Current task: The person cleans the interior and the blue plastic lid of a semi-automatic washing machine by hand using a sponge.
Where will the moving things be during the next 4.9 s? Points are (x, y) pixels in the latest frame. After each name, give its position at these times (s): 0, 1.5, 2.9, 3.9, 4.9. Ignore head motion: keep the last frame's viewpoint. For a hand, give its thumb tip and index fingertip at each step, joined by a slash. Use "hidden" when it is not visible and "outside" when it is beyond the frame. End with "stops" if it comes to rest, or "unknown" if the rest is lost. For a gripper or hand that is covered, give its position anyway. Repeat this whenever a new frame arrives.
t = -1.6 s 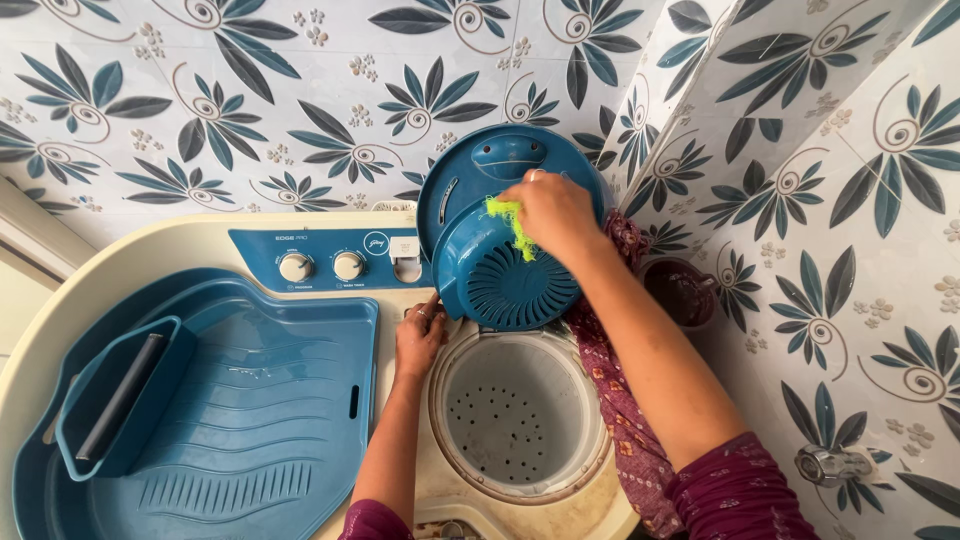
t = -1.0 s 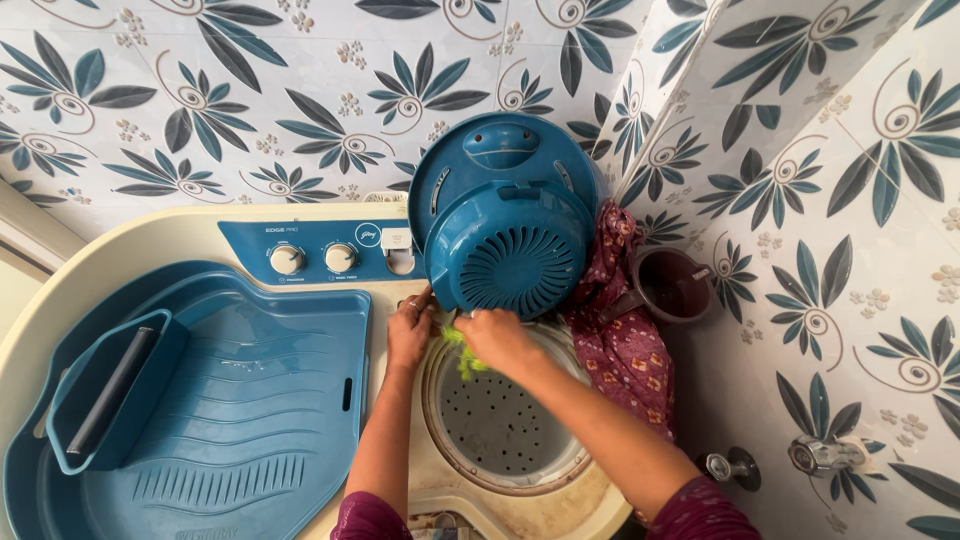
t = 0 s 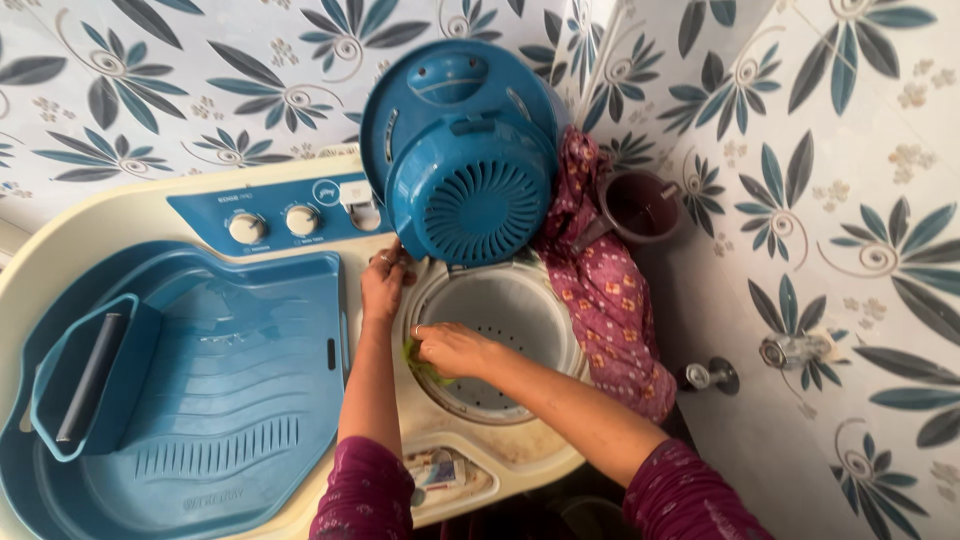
yellow-green scrubbing sponge: (418, 360) (527, 375) hidden (494, 404) (554, 426)
left hand: (400, 263)/(401, 238) (423, 270)/(433, 267) (655, 201)/(648, 210) (548, 399)/(539, 403) (548, 317)/(541, 308)
right hand: (436, 361)/(424, 363) (534, 359)/(518, 362) (526, 340)/(517, 321) (491, 386)/(479, 373) (568, 425)/(560, 422)

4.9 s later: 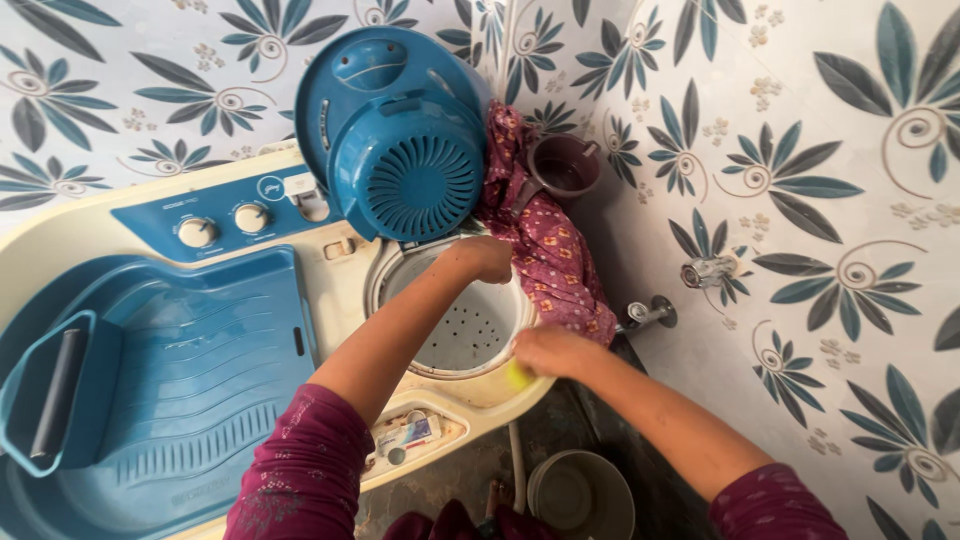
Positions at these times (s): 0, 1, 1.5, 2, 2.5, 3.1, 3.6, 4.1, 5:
yellow-green scrubbing sponge: (519, 375) (503, 349) (521, 352) (493, 333) (467, 314) (382, 333) (376, 287) (417, 371) (387, 349)
left hand: (499, 275)/(494, 270) (570, 181)/(575, 172) (586, 185)/(581, 191) (602, 162)/(595, 180) (526, 267)/(514, 275) (355, 280)/(361, 277) (344, 275)/(350, 263) stops
right hand: (531, 372)/(524, 371) (530, 351)/(512, 342) (510, 328)/(499, 315) (507, 300)/(497, 302) (479, 282)/(467, 289) (390, 338)/(386, 332) (387, 291)/(382, 283) (423, 359)/(413, 361) (413, 358)/(401, 359)

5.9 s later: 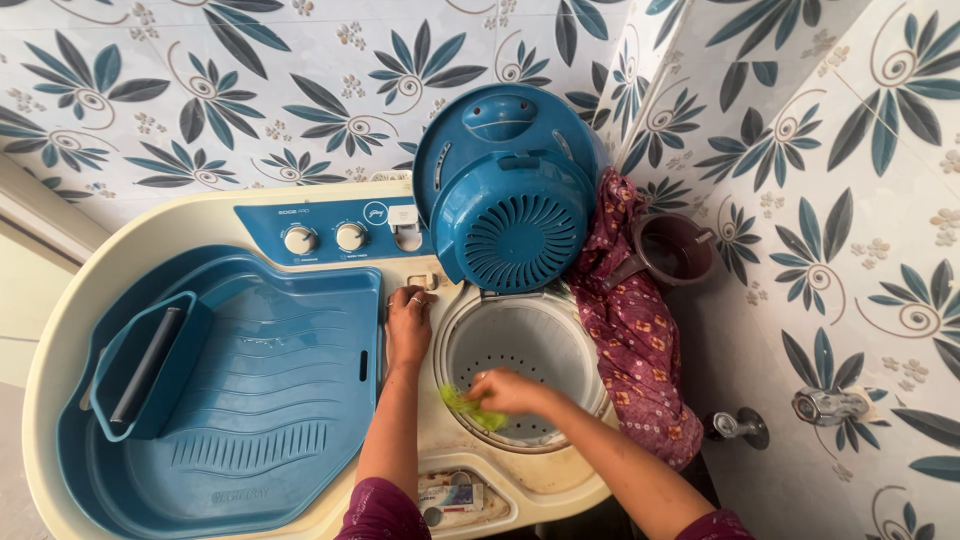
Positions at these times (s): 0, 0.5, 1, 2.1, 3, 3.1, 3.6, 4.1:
yellow-green scrubbing sponge: (471, 407) (466, 355) (464, 359) (468, 358) (469, 361) (466, 358) stops
right hand: (484, 407)/(464, 400) (472, 354)/(466, 342) (463, 346)/(463, 336) (470, 360)/(459, 335) (471, 374)/(462, 339) (474, 375)/(465, 339) (476, 352)/(468, 336) (467, 372)/(458, 332)

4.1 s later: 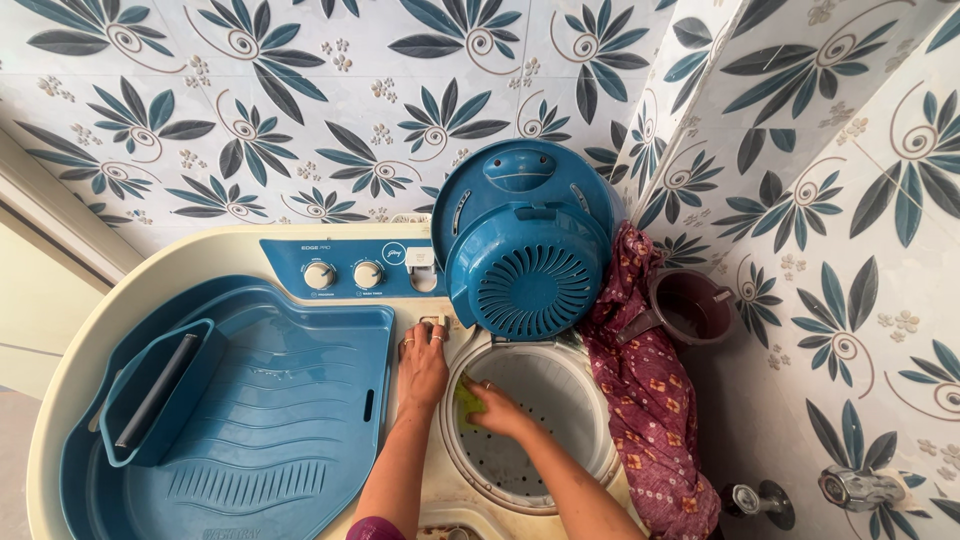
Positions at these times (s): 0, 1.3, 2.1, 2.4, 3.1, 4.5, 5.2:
yellow-green scrubbing sponge: (466, 401) (466, 394) (467, 402) (480, 404) (474, 419) (463, 410) (461, 415)
right hand: (468, 420)/(462, 378) (488, 403)/(465, 380) (481, 410)/(461, 377) (494, 408)/(475, 382) (490, 422)/(467, 397) (474, 418)/(456, 390) (468, 426)/(455, 388)

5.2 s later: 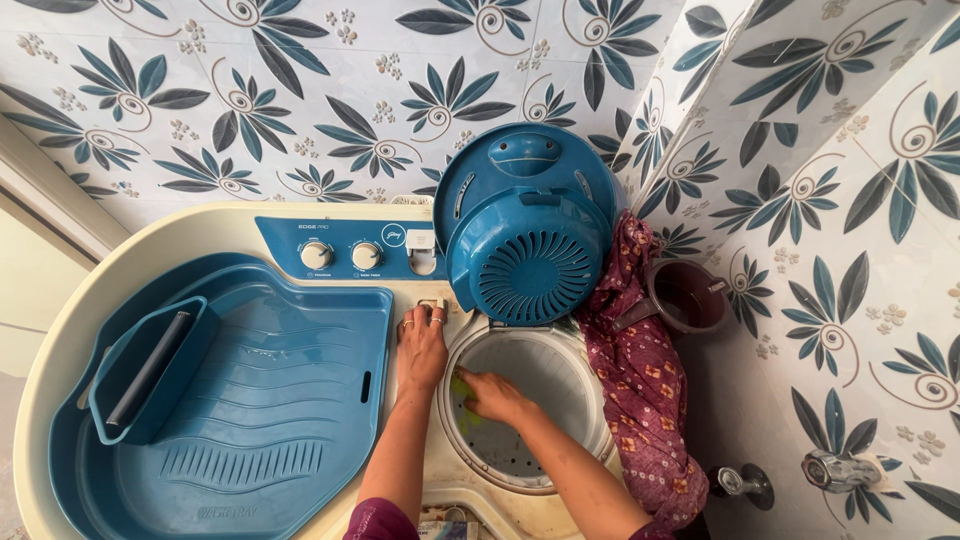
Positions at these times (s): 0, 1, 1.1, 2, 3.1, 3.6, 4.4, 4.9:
yellow-green scrubbing sponge: (462, 395) (483, 385) (483, 384) (468, 398) (471, 404) (468, 348) (481, 336) (506, 346)
right hand: (468, 405)/(456, 368) (487, 390)/(483, 353) (487, 388)/(490, 348) (471, 401)/(468, 379) (465, 397)/(462, 387) (470, 373)/(470, 336) (483, 373)/(485, 337) (512, 372)/(516, 339)

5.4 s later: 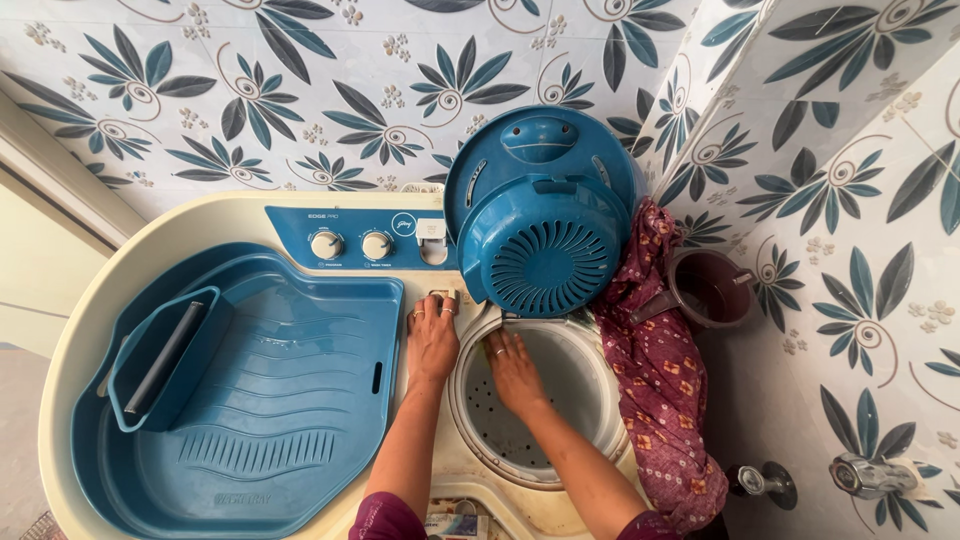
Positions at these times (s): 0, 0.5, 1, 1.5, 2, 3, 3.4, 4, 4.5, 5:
yellow-green scrubbing sponge: (486, 348) (557, 330) (512, 345) (495, 350) (489, 350) (499, 339) (541, 338) (480, 365) (477, 369) (519, 341)
right hand: (504, 368)/(488, 339) (551, 349)/(569, 325) (524, 363)/(521, 328) (515, 374)/(510, 328) (511, 377)/(487, 336) (511, 382)/(495, 341) (528, 367)/(552, 323) (501, 383)/(474, 353) (499, 383)/(473, 354) (524, 368)/(527, 323)

